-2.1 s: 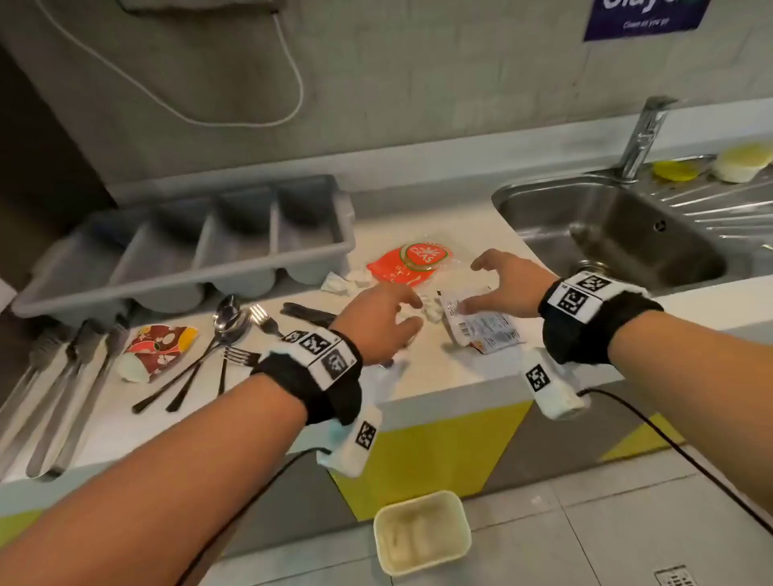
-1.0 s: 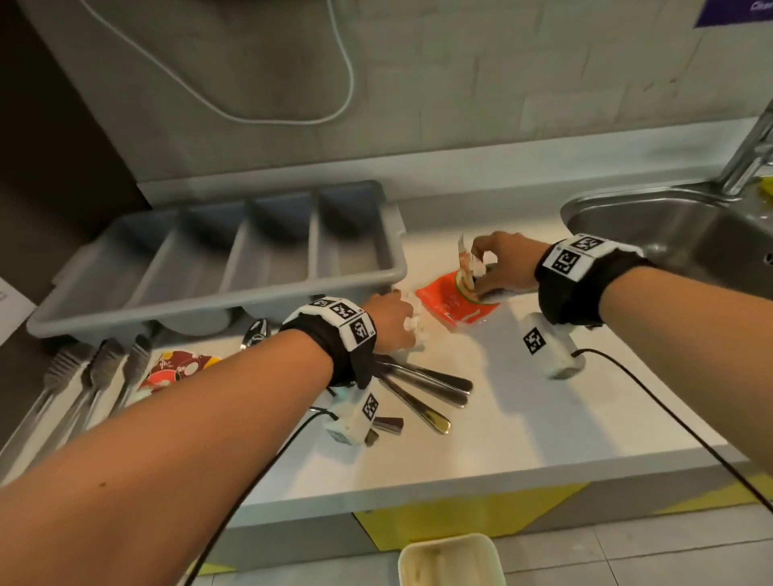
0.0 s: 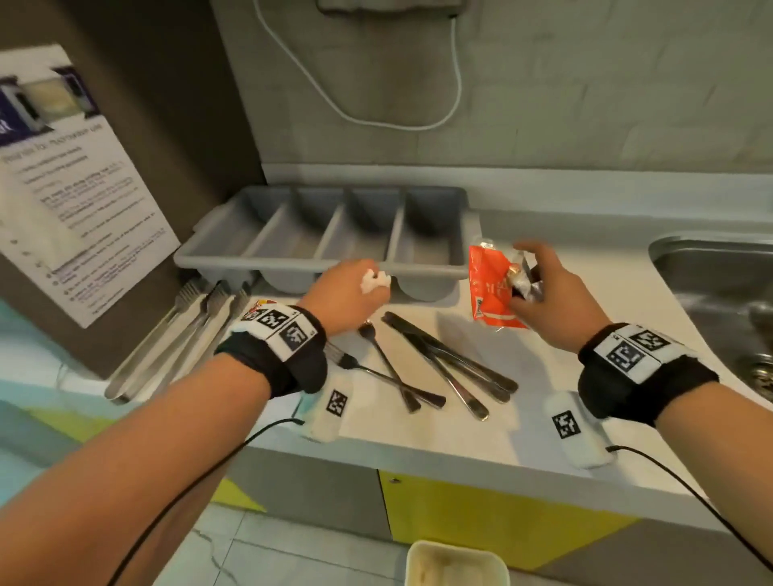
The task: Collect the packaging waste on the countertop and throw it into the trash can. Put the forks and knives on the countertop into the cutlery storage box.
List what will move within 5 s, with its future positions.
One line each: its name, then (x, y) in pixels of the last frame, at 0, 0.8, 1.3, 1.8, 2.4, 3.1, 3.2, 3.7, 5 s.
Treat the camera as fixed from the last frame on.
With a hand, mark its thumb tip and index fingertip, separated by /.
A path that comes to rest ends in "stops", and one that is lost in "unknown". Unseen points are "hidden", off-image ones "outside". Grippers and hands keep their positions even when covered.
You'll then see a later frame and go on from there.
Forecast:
orange plastic wrapper: (492, 286) (223, 369) (264, 448) outside outside stops
white printed wrapper: (522, 277) (306, 340) (373, 380) outside (479, 564) (449, 575) stops
crumpled white paper: (374, 282) (321, 308) (260, 337) outside (450, 576) outside stops
red and yellow snack wrapper: (256, 307) (279, 316) (340, 323) hidden hidden hidden hidden hidden hidden
bunch of metal forks: (386, 370) (386, 370) (386, 370) (386, 370) (386, 370) (386, 370) (386, 370) (386, 370) (376, 329)
bunch of table knives: (452, 361) (452, 361) (452, 361) (452, 361) (452, 361) (452, 361) (452, 361) (452, 361) (428, 337)
left hand: (388, 288)/(382, 289) (271, 325)/(268, 328) (325, 335)/(306, 306) outside outside/(449, 554) (456, 568)/(449, 548) (464, 562)/(456, 543) (430, 366)/(408, 364) (389, 371)/(383, 362)
right hand: (504, 299)/(513, 247) (290, 363)/(297, 291) (347, 395)/(374, 321) outside/(543, 554) outside (479, 562)/(484, 572) (484, 556)/(488, 547) (452, 372)/(467, 341) (449, 381)/(450, 374)

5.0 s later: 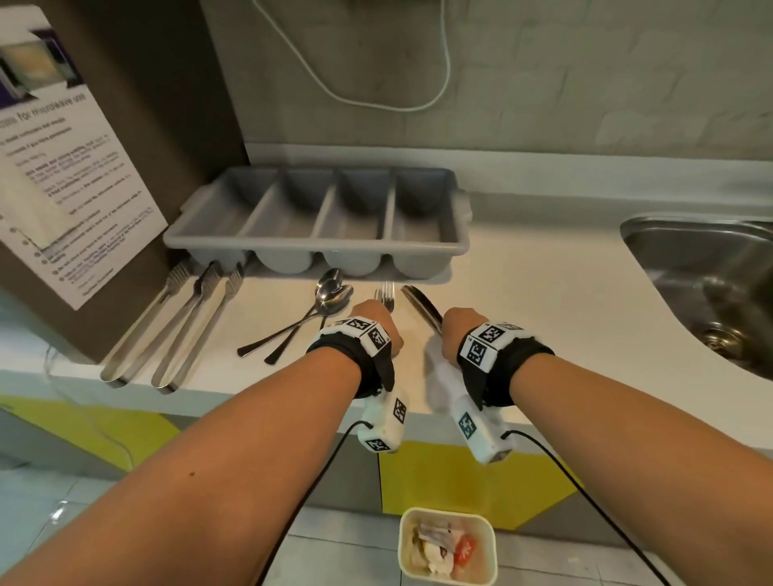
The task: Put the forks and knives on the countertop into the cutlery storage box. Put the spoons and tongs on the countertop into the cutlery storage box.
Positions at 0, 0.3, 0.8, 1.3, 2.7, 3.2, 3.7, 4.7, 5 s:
bunch of metal forks: (385, 300) (382, 303) (374, 311) (376, 304) hidden hidden hidden (334, 220) (334, 220)
bunch of table knives: (428, 311) (421, 313) (426, 312) (444, 326) hidden hidden (411, 229) (391, 225) (391, 225)
bunch of metal spoons: (309, 314) (309, 314) (309, 314) (309, 314) (309, 314) (309, 314) (309, 314) (313, 313) (321, 282)
metal serving tongs: (152, 323) (152, 323) (152, 323) (152, 323) (152, 323) (152, 323) (152, 323) (152, 323) (178, 292)
metal serving tongs: (196, 327) (196, 327) (196, 327) (196, 327) (196, 327) (196, 327) (196, 327) (196, 327) (201, 292)
left hand: (391, 343)/(385, 336) (388, 343)/(376, 338) (382, 342)/(372, 345) (382, 324)/(379, 336) unknown
right hand: (448, 350)/(448, 345) (459, 343)/(451, 333) (453, 348)/(452, 343) (467, 351)/(473, 356) unknown

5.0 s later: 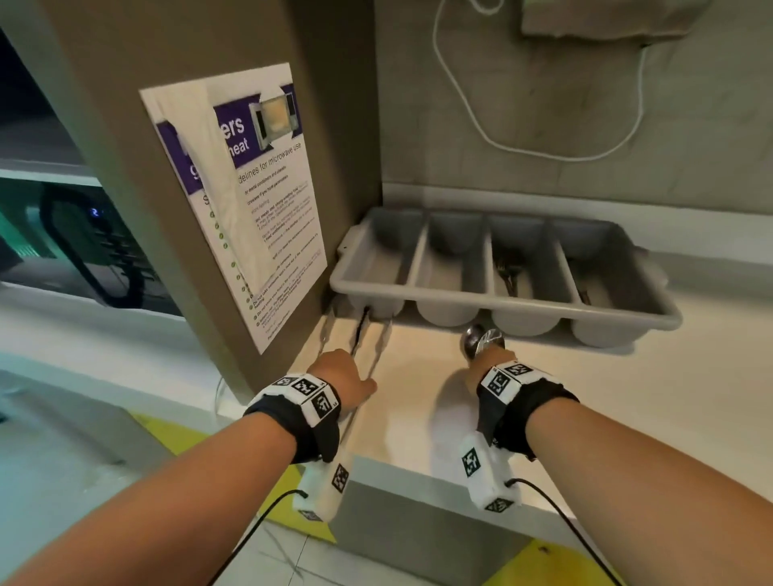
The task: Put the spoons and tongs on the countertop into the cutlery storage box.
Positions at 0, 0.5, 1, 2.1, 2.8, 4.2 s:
bunch of metal spoons: (479, 342) (460, 362) (466, 360) hidden hidden (448, 242)
metal serving tongs: (338, 340) (341, 343) (345, 339) (359, 222) (366, 219) (394, 193)
metal serving tongs: (371, 346) (375, 347) (379, 340) (397, 226) (401, 223) (449, 191)
left hand: (373, 381)/(340, 371) (382, 384)/(348, 375) (376, 382)/(348, 364) (400, 268)/(384, 262) (400, 259)/(387, 254) (390, 212)/(389, 222)
right hand: (480, 373)/(488, 364) (485, 393)/(486, 387) (494, 383)/(492, 376) (455, 242)/(452, 238) (459, 260)/(452, 264) (456, 185)/(450, 189)

